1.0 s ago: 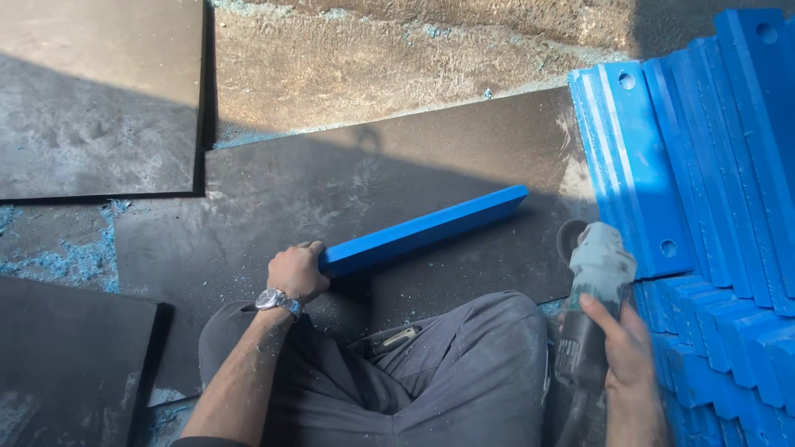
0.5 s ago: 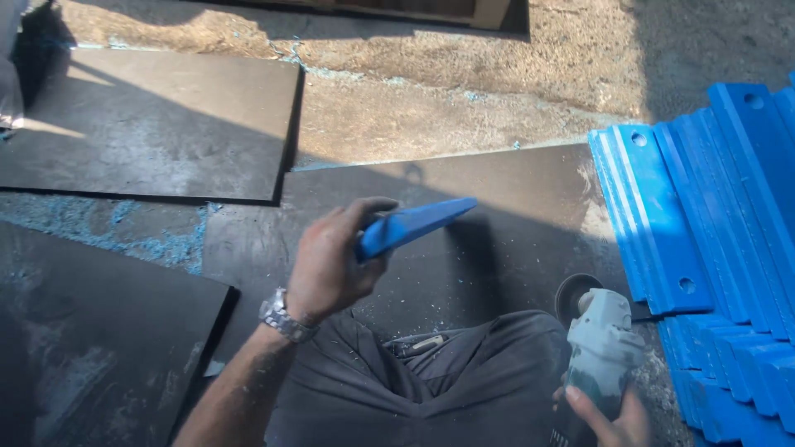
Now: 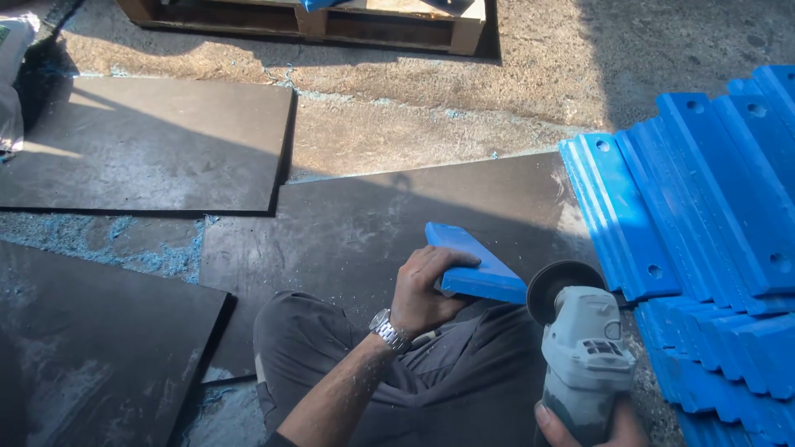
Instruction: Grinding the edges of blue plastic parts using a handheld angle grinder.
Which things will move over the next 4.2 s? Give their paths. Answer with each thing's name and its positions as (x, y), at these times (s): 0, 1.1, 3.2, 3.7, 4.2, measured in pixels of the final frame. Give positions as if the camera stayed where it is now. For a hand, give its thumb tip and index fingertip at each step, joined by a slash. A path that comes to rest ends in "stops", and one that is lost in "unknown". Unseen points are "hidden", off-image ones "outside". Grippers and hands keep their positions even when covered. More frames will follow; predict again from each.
blue plastic bar with two holes: (472, 263) (477, 263) (484, 277) (481, 284) (466, 307)
handheld angle grinder: (584, 358) (545, 367) hidden hidden (622, 416)
left hand: (477, 289)/(471, 258) (497, 304)/(493, 275) (509, 347)/(507, 306) (463, 321)/(438, 288) (475, 344)/(452, 321)
right hand: (547, 412)/(588, 361) (512, 423)/(554, 373) unknown

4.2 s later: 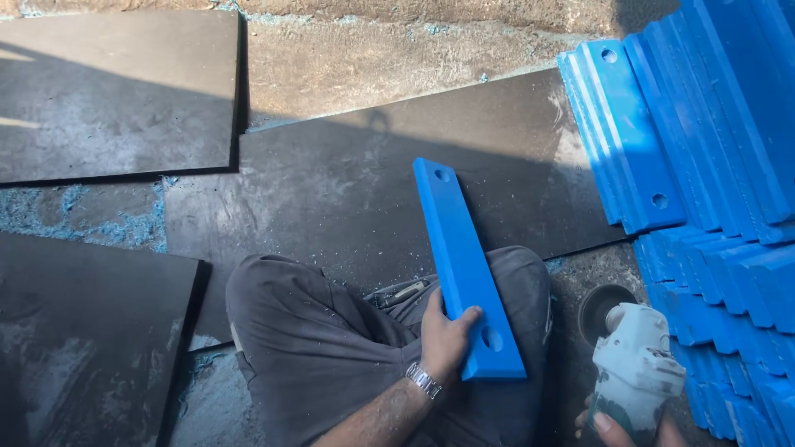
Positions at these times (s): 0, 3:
handheld angle grinder: (634, 369) (563, 315)
left hand: (476, 307)/(451, 282) (535, 154)/(534, 152)
right hand: (598, 416)/(618, 371) (540, 351)/(572, 332)

